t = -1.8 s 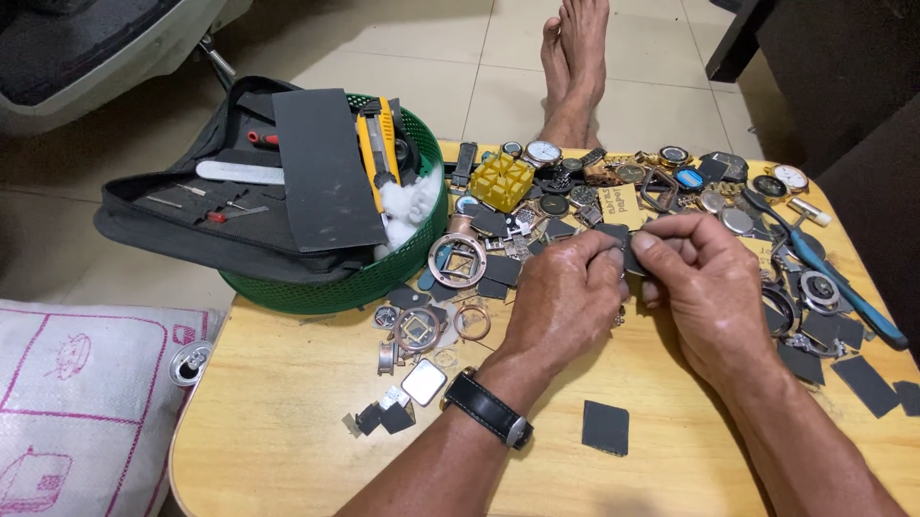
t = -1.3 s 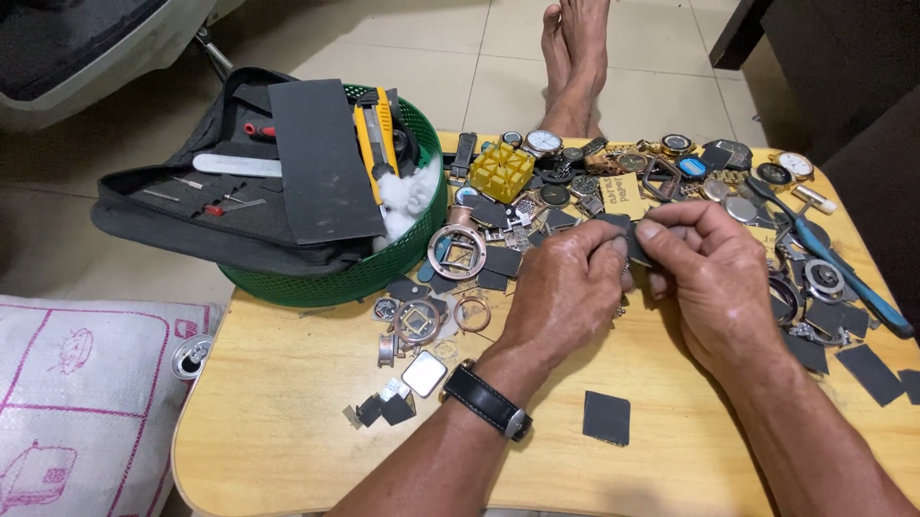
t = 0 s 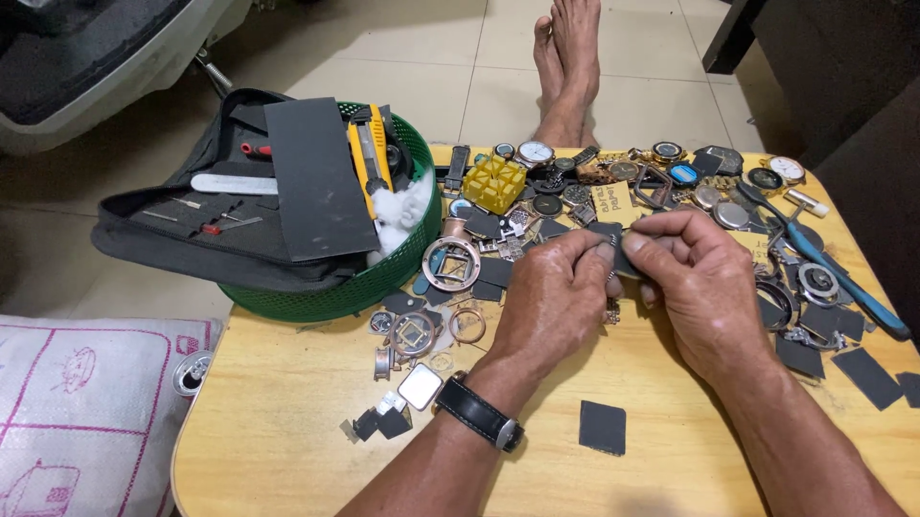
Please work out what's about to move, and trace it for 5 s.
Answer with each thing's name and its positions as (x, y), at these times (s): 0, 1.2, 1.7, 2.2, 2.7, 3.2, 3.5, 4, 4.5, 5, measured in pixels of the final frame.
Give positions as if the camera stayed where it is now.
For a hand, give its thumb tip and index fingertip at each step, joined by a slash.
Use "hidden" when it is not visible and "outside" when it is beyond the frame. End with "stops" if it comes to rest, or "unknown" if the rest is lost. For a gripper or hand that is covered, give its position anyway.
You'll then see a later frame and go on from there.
silver metal link watch: (612, 287) (611, 284) (611, 277) (611, 271) stops
right hand: (634, 246)/(637, 232) (624, 258)/(625, 243) (628, 248)/(632, 239) (628, 246)/(632, 238) (633, 239)/(636, 232) (629, 240)/(632, 229) (631, 242)/(634, 230) (627, 243)/(630, 235) (625, 234)/(628, 228) (626, 229)/(633, 223)

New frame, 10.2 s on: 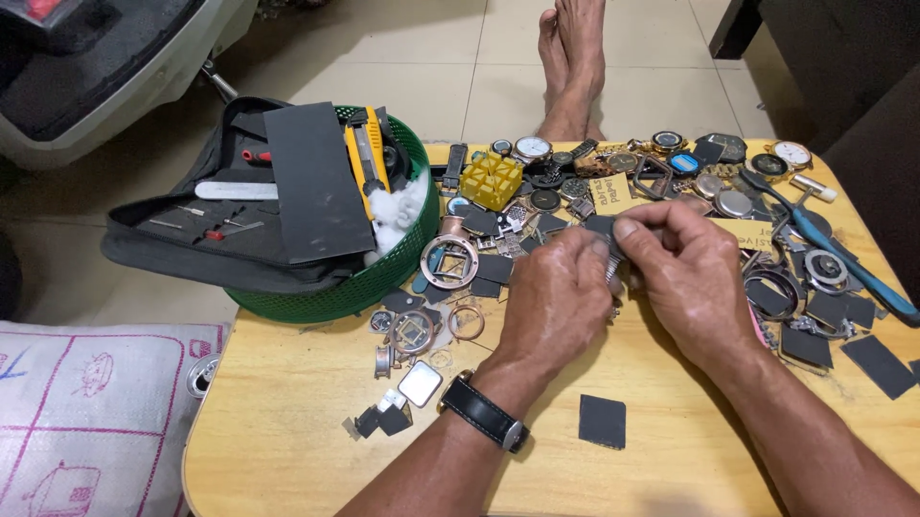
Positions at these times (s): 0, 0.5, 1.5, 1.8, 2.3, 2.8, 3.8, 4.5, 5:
left hand: (593, 251)/(611, 253) (601, 253)/(611, 255) (596, 251)/(601, 236) (605, 254)/(613, 258) (601, 254)/(611, 255) (601, 252)/(609, 248) (601, 253)/(614, 263) (602, 252)/(609, 261) (604, 269)/(618, 246)

